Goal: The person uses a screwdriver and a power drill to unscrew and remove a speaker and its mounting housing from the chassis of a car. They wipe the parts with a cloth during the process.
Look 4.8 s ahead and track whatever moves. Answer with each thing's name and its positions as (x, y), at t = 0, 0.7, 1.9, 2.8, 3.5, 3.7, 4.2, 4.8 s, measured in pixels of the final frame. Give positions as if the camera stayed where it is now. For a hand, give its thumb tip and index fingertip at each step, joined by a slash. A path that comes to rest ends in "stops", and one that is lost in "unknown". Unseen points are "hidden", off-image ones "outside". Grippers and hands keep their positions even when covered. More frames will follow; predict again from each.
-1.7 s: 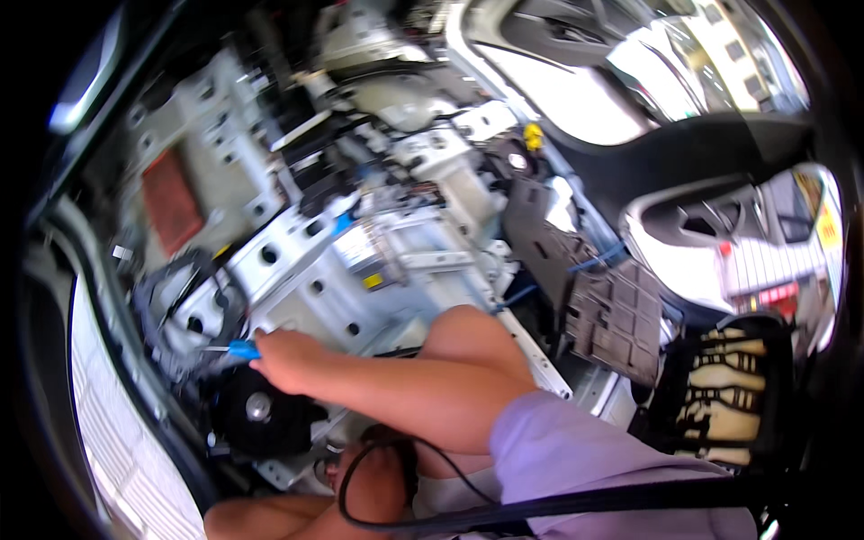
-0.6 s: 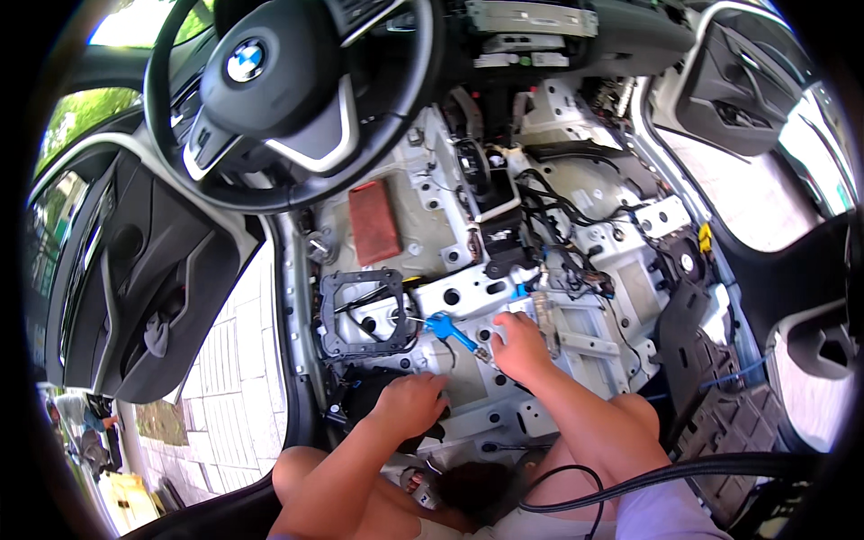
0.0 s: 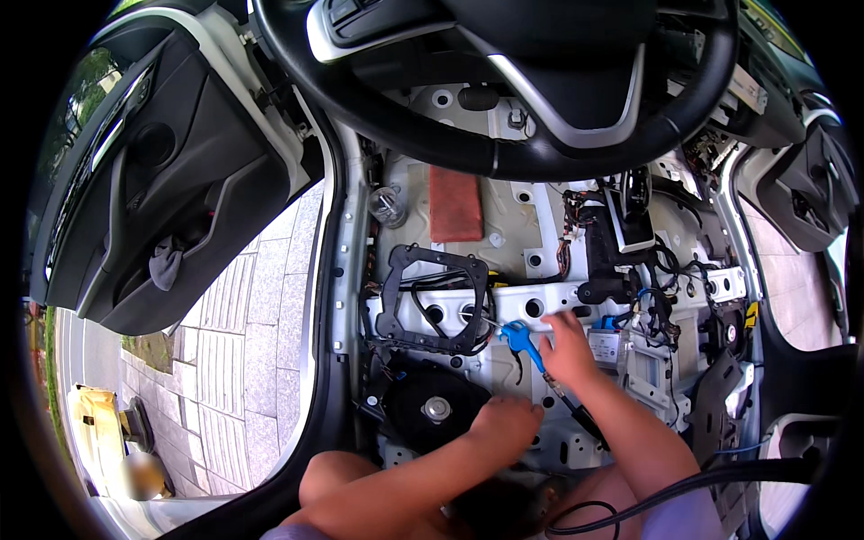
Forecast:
red bit set case: (455, 205) (455, 205) (452, 192) (471, 181) (497, 216) (493, 220) (517, 235) (758, 455)
left hand: (526, 432)/(527, 417) (422, 310)/(411, 288) (341, 271)/(328, 271) (340, 271)/(328, 271) (345, 268)/(331, 266) (339, 271)/(325, 269) (335, 270)/(322, 271) (319, 275)/(313, 270)
right hand: (544, 338)/(545, 320) (516, 277)/(518, 276) (443, 231)/(487, 189) (507, 226)/(512, 179) (500, 234)/(523, 213) (497, 238)/(509, 247) (542, 272)/(545, 270) (746, 494)/(740, 489)

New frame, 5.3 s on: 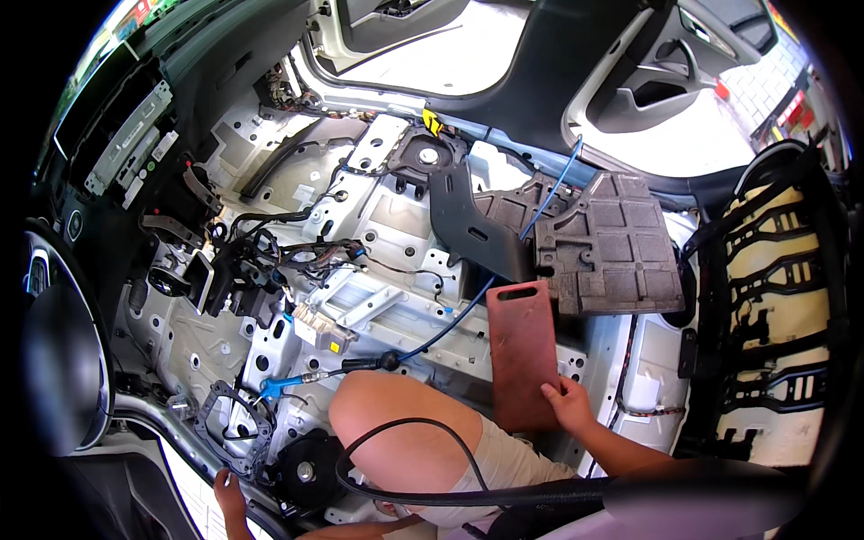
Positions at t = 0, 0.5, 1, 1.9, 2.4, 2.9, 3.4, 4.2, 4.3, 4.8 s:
red bit set case: (524, 356) (501, 364) (641, 382) (645, 447) (645, 447) (633, 433) (661, 440) (651, 430) (664, 429) (650, 412)
left hand: (232, 476)/(226, 470) (281, 470)/(277, 460) (304, 468)/(301, 461) (374, 400)/(374, 383) (354, 391)/(354, 376) (341, 361)/(335, 342) (255, 359)/(259, 352) (261, 348)/(265, 342) (273, 347)/(276, 342) (262, 364)/(266, 361)
right hand: (544, 384)/(544, 382) (492, 407)/(488, 397) (607, 390)/(604, 391) (591, 452)/(586, 450) (602, 453)/(596, 454) (649, 442)/(640, 442) (675, 437)/(666, 441) (708, 396)/(699, 387) (686, 391)/(693, 370) (633, 418)/(635, 405)

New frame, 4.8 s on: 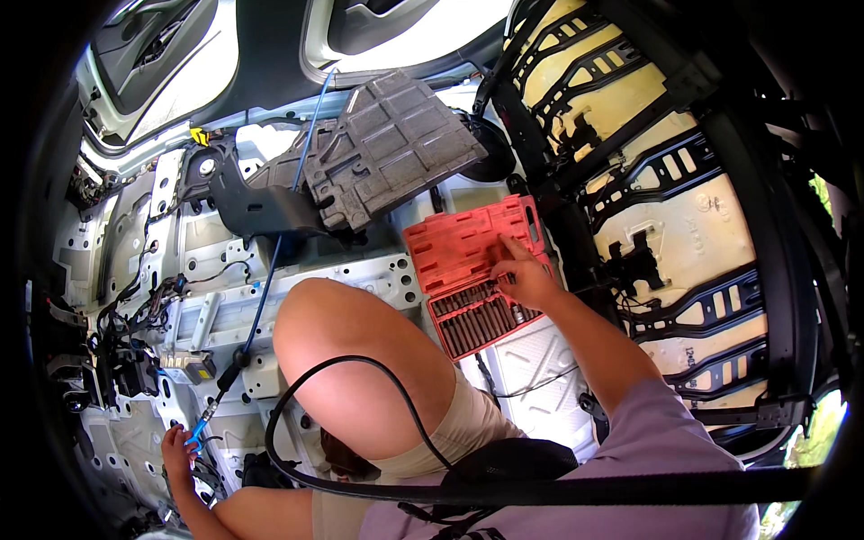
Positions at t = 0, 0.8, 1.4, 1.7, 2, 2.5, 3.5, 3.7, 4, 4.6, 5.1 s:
small dark screwdriver bit: hidden hidden (221, 435) (254, 449) (256, 444) (261, 449) (195, 478) hidden hidden hidden hidden
left hand: (178, 430)/(181, 425) (157, 435)/(158, 428) (185, 518)/(183, 516) (192, 517)/(186, 510) (191, 508)/(187, 502) (193, 506)/(186, 498) (190, 481)/(196, 478) (173, 497)/(173, 490) outside outside outside
right hand: (500, 287)/(494, 274) (509, 235)/(505, 234) (221, 432)/(219, 431) (256, 449)/(255, 449) (259, 445)/(257, 445) (261, 446)/(260, 447) (184, 445)/(168, 427) (211, 280)/(211, 278) (224, 353)/(222, 350) (180, 455)/(180, 453) (165, 505)/(161, 502)

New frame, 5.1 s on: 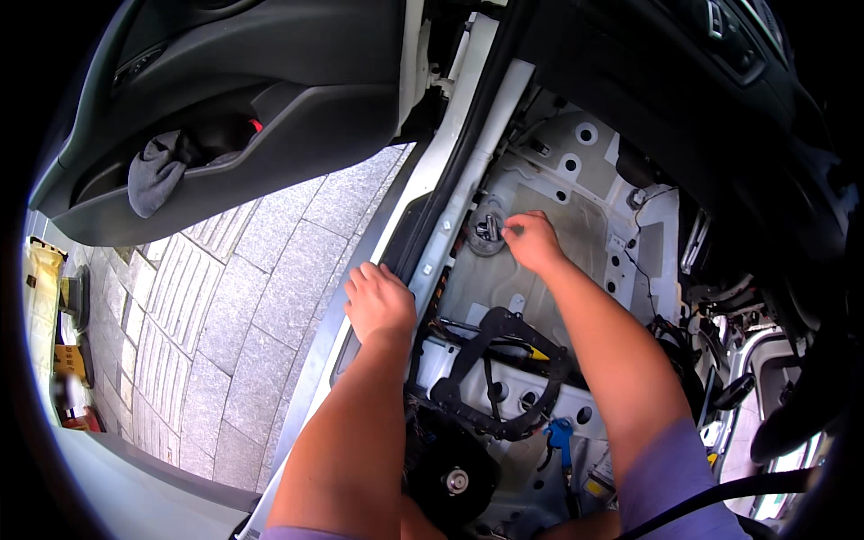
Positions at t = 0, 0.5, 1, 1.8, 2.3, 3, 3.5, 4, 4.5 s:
clear plastic jar of sockets: (486, 231) (486, 231) (486, 231) (473, 254) (470, 252) (480, 256) (542, 275) (577, 513) outside
chrome socket adapter: hidden (501, 245) (497, 259) (480, 266) (480, 256) (521, 264) (553, 271) (540, 463) outside
left hand: (384, 269)/(376, 277) (381, 274)/(375, 283) (381, 273)/(375, 281) (379, 273)/(374, 282) (379, 272)/(374, 281) (383, 270)/(377, 279) (375, 261)/(365, 269) (362, 243)/(350, 245) (356, 224)/(356, 223)
right hand: (503, 230)/(507, 222) (493, 252)/(496, 240) (500, 261)/(494, 246) (487, 280)/(477, 261) (489, 268)/(477, 253) (496, 264)/(494, 259) (554, 285)/(559, 279) (587, 521)/(586, 511) outside

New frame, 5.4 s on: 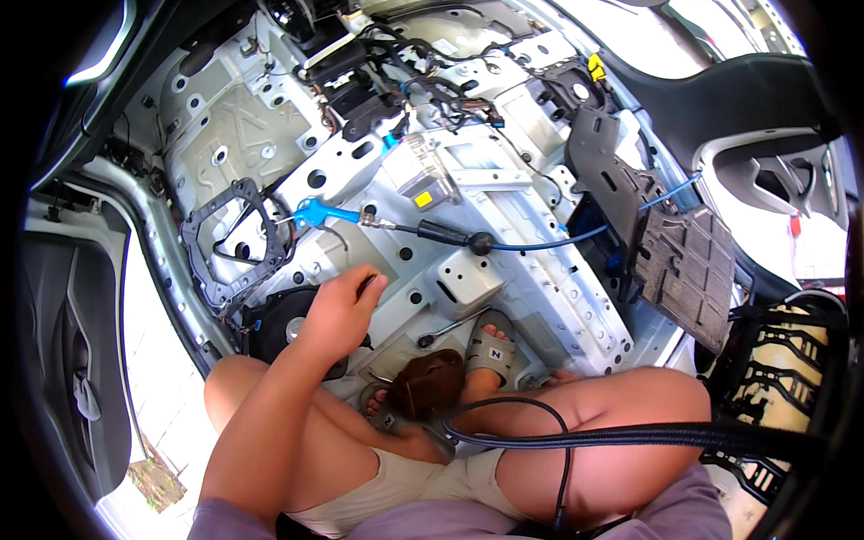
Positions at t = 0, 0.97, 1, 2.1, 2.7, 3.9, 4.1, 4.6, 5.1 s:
blue air blow gun: (315, 212) (315, 212) (315, 212) (315, 212) (315, 212) (315, 212) (315, 212) (315, 212) (326, 189)
small dark screwdriver bit: hidden hidden hidden (401, 273) (400, 291) (411, 278) hidden hidden hidden
chrome socket adapter: hidden hidden hidden (403, 262) (412, 290) (422, 274) (400, 291) hidden hidden
left hand: (382, 281)/(376, 284) (422, 288)/(431, 273) (420, 289)/(431, 272) (400, 280)/(412, 268) (395, 292)/(403, 304) (405, 270)/(414, 280) (393, 280)/(394, 289) (205, 266)/(212, 274) (234, 197)/(233, 200)
right hand: (604, 380)/(604, 375) (600, 313)/(597, 310) (598, 299)/(595, 295) (417, 271)/(400, 249) (419, 297)/(412, 285) (472, 269)/(462, 256) (601, 259)/(599, 261) (406, 219)/(401, 210) (356, 203)/(367, 211)

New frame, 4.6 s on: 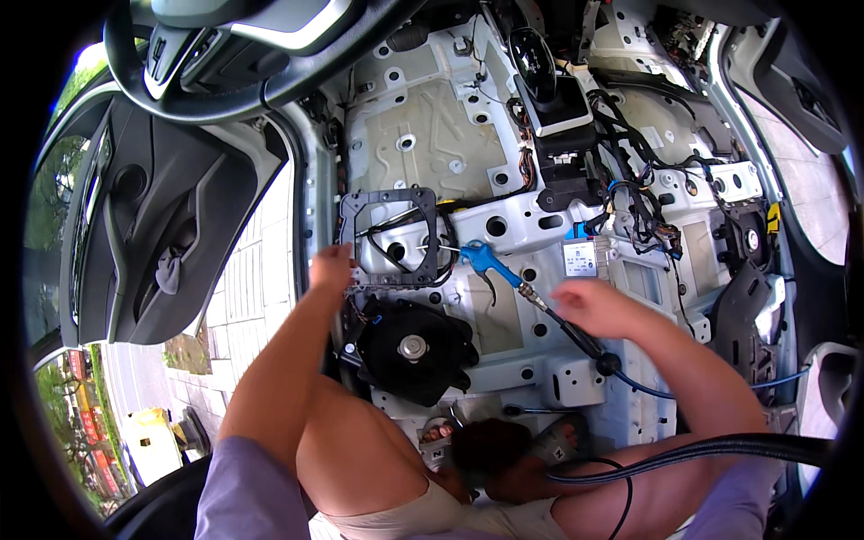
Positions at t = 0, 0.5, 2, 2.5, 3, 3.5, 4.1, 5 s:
blue air blow gun: (481, 256) (497, 243) (543, 280) (490, 306) (478, 304) (480, 302) (475, 300) (397, 284)
brown cloth: (491, 447) (491, 447) (451, 330) (447, 332) (450, 330) (456, 342) (424, 312) (383, 291)
left hand: (349, 244)/(352, 253) (407, 203)/(404, 203) (435, 327)/(430, 285) (426, 324)/(432, 294) (439, 335)/(450, 311) (435, 311)/(427, 314) (377, 295)/(368, 299) (372, 292)/(372, 300)
right hand: (557, 313)/(556, 299) (518, 268)/(524, 278) (548, 309)/(535, 308) (502, 330)/(516, 330) (490, 325)/(505, 325) (493, 322)/(510, 325) (490, 323)/(509, 324) (414, 304)/(432, 296)

